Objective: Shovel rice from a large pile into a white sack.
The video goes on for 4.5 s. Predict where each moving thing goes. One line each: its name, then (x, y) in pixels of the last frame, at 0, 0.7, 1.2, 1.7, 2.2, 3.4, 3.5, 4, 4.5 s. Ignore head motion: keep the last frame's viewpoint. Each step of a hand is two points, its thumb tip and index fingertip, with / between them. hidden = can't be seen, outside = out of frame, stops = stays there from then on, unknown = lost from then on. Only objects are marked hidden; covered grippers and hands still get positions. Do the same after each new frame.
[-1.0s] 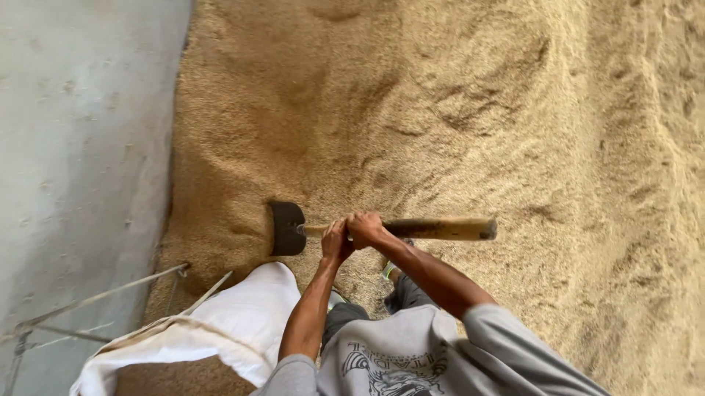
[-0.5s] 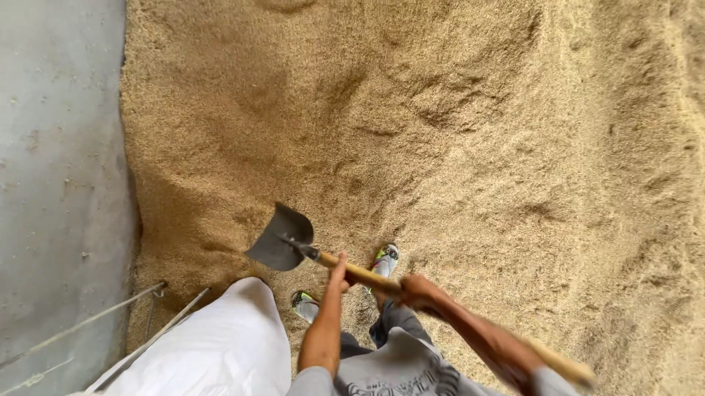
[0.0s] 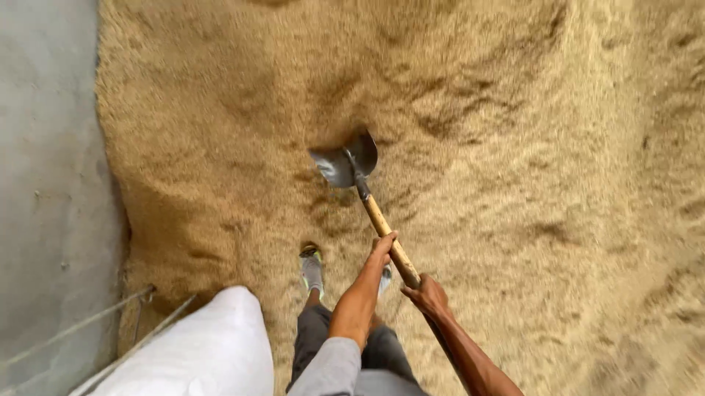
metal shovel with wooden handle: (384, 231) (364, 208) (357, 168) (373, 211) (365, 218) outside outside outside (317, 357)
left hand: (395, 226)/(393, 230) (377, 207)/(373, 211) (362, 163)/(360, 169) (379, 201)/(381, 206) (372, 204)/(371, 206) outside outside outside (313, 332)/(313, 329)
right hand: (402, 290)/(417, 285) (377, 260)/(388, 260) (365, 209)/(378, 209) (398, 257)/(409, 249) (422, 251)/(427, 237) outside outside outside outside/(377, 384)

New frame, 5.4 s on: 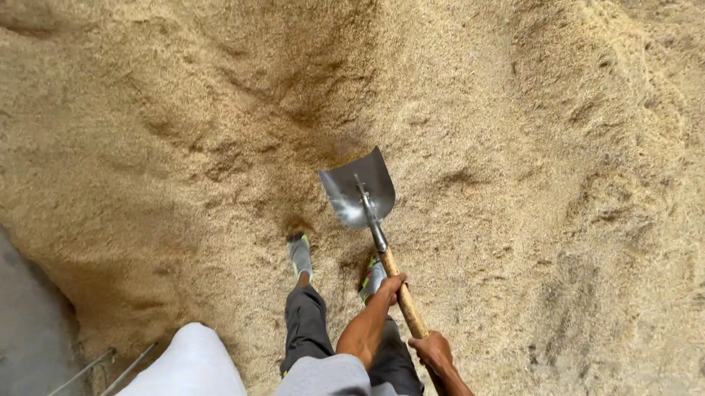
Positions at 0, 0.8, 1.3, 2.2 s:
metal shovel with wooden handle: (397, 280) (341, 135) (347, 164) (340, 212)
left hand: (407, 272)/(407, 277) (346, 125)/(345, 130) (352, 148)/(353, 153) (345, 194)/(344, 198)
right hand: (410, 343)/(420, 349) (340, 175)/(357, 183) (351, 200)/(362, 203) (386, 267)/(395, 254)

